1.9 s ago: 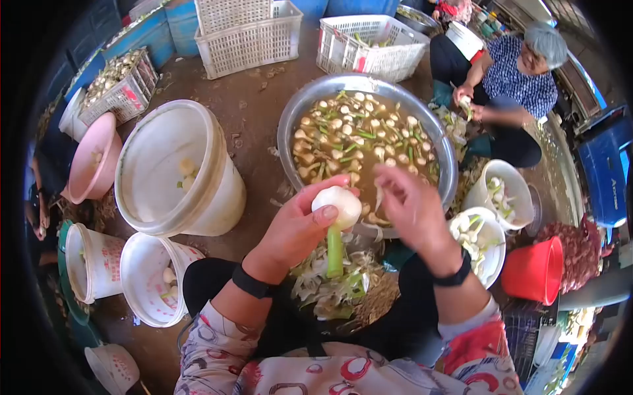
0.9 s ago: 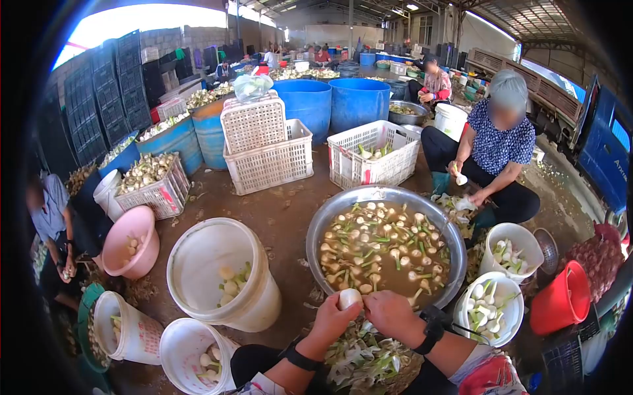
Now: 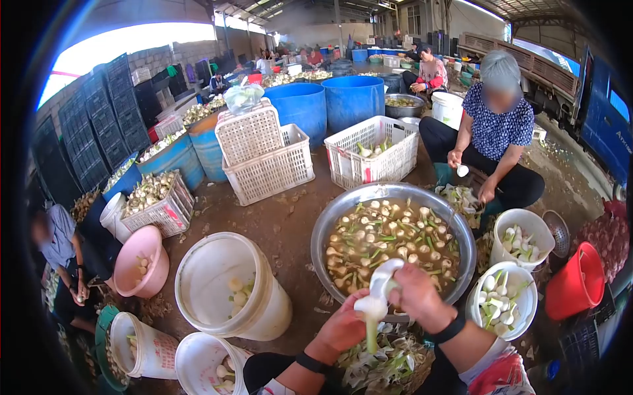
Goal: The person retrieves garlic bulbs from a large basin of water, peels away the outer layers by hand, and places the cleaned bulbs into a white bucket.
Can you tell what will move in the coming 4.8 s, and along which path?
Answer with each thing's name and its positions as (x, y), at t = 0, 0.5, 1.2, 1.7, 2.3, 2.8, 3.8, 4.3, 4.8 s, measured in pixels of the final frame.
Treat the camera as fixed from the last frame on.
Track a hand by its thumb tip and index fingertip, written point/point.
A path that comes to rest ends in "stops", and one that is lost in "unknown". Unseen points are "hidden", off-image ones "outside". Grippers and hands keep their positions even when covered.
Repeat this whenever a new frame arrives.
garlic bulb with green stalk: (371, 309) (340, 304) (353, 310) (325, 309) (226, 299) hidden hidden hidden hidden
garlic bulb with green stalk: hidden hidden hidden hidden hidden (373, 286) (360, 308) (343, 301) (341, 296)
left hand: (361, 313)/(370, 292) (318, 289)/(340, 291) (340, 298)/(364, 302) (308, 289)/(345, 301) (262, 286)/(282, 278) (328, 280)/(333, 279) (354, 303)/(357, 291) (337, 296)/(340, 287) (325, 288)/(341, 283)
right hand: (393, 273)/(380, 270) (364, 309)/(367, 300) (364, 307)/(367, 306) (357, 306)/(357, 296) (395, 302)/(395, 303) (375, 287)/(372, 279) (364, 319)/(367, 320) (357, 303)/(362, 313) (358, 294)/(362, 296)

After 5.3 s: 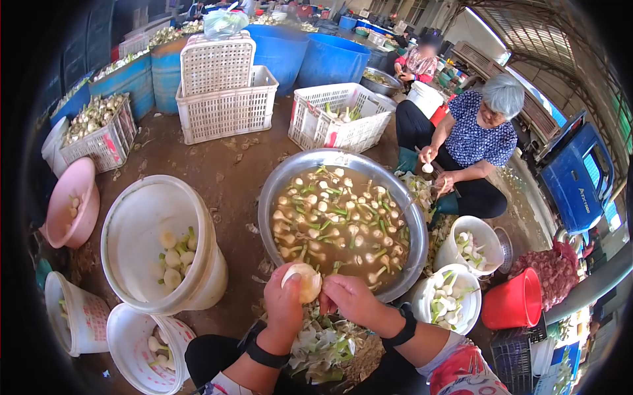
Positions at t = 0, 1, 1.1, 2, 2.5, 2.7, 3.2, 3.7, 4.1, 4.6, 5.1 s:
garlic bulb with green stalk: (302, 282) (313, 296) (319, 296) (308, 286) (319, 295) (331, 299) (328, 300) (320, 292) (159, 249) hidden hidden
left hand: (295, 276)/(300, 267) (315, 292)/(311, 280) (325, 295)/(318, 282) (317, 293)/(312, 269) (331, 309)/(331, 286) (339, 305)/(338, 284) (333, 312)/(324, 280) (316, 293)/(331, 273) (173, 248)/(193, 232) (312, 265)/(316, 264) (327, 253)/(340, 259)
right hand: (325, 284)/(323, 302) (338, 294)/(343, 302) (343, 296)/(348, 302) (329, 292)/(333, 287) (342, 297)/(344, 296) (348, 307)/(346, 301) (336, 289)/(330, 290) (358, 245)/(349, 244) (360, 258)/(361, 261) (349, 241)/(352, 247) (348, 265)/(343, 262)

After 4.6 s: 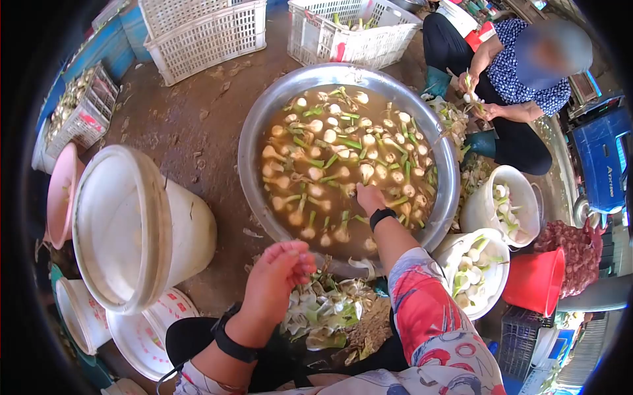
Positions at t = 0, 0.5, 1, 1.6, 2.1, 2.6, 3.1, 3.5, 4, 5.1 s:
garlic bulb with green stalk: hidden (334, 225) (330, 301) (325, 283) (275, 277) (297, 300) (269, 303) (253, 308) (285, 302) (253, 329)
left hand: (292, 252)/(300, 247) (314, 234)/(338, 237) (332, 309)/(325, 271) (317, 309)/(299, 273) (259, 279)/(290, 268) (276, 300)/(310, 290) (238, 297)/(281, 292) (229, 291)/(275, 301) (248, 291)/(294, 282) (205, 297)/(242, 299)
right hand: (361, 184)/(364, 192) (352, 234)/(346, 227) (362, 317)/(356, 304) (356, 283)/(348, 280) (346, 282)/(349, 274) (330, 315)/(333, 306) (371, 247)/(378, 251) (340, 316)/(334, 310) (334, 326)/(336, 339) (296, 339)/(311, 342)

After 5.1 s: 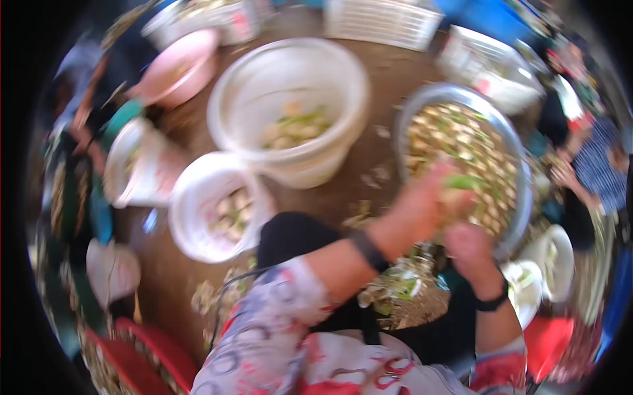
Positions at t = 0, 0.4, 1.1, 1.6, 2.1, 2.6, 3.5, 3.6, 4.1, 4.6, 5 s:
garlic bulb with green stalk: (455, 197) (455, 202) (473, 214) (460, 220) (466, 204) (471, 216) (480, 214) (482, 218) (475, 210) (474, 217) (479, 214)
left hand: (442, 160)/(460, 174) (447, 160)/(463, 195) (475, 201)/(471, 188) (471, 214)/(475, 201) (476, 219)/(477, 185) (477, 220)/(472, 202) (476, 224)/(472, 223) (476, 206)/(475, 220) (471, 193)/(486, 226) (466, 200)/(472, 224) (473, 193)/(485, 231)
right hand: (448, 236)/(452, 245) (478, 223)/(481, 213) (478, 236)/(469, 244) (461, 232)/(461, 234) (478, 212)/(470, 213) (530, 203)/(518, 207) (488, 232)/(489, 236) (488, 234)/(490, 237) (490, 230)/(492, 230) (486, 237)/(491, 237) (497, 227)/(494, 228)

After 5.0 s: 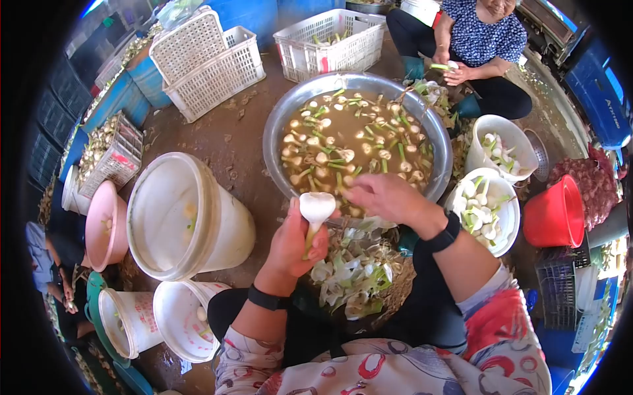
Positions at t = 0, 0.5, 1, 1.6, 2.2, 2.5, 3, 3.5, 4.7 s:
garlic bulb with green stalk: hidden hidden hidden hidden hidden hidden (331, 191) (306, 217) (291, 210)
left hand: (296, 197)/(337, 215) (354, 231)/(359, 238) (356, 227)/(364, 230) (348, 223)/(344, 202) (343, 218)/(338, 221) (294, 189)/(316, 204) (330, 195)/(322, 177) (288, 207)/(300, 199) (267, 196)/(285, 192)
right hand: (353, 199)/(363, 197) (453, 145)/(438, 149) (350, 216)/(348, 214) (349, 183)/(351, 181) (377, 203)/(383, 201) (345, 206)/(353, 208) (325, 165)/(322, 184) (315, 217)/(320, 226) (340, 231)/(351, 233)

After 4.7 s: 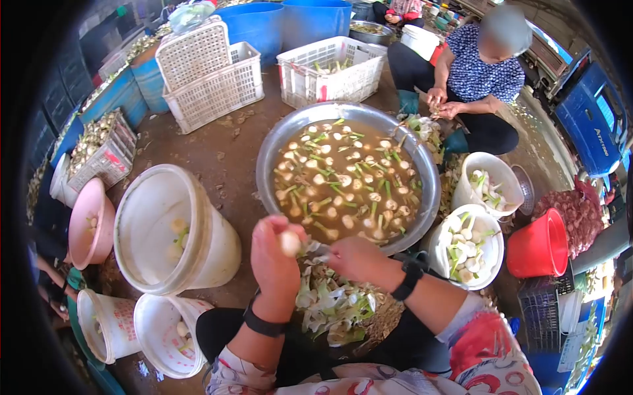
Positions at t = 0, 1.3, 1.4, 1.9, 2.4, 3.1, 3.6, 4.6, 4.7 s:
garlic bulb with green stalk: (290, 242) (302, 254) (303, 252) (290, 253) (286, 248) (318, 262) (314, 258) (457, 187) (489, 176)
left hand: (267, 226)/(285, 223) (289, 238)/(298, 245) (284, 241)/(295, 246) (266, 235)/(285, 241) (268, 221)/(289, 237) (304, 249)/(314, 244) (321, 267)/(326, 255) (317, 253)/(333, 254) (319, 254)/(332, 254)
right hand: (333, 263)/(342, 265) (307, 262)/(318, 276) (307, 262)/(317, 275) (322, 259)/(333, 266) (304, 257)/(306, 265) (337, 242)/(324, 250) (336, 235)/(337, 255) (466, 178)/(458, 178) (498, 176)/(489, 174)

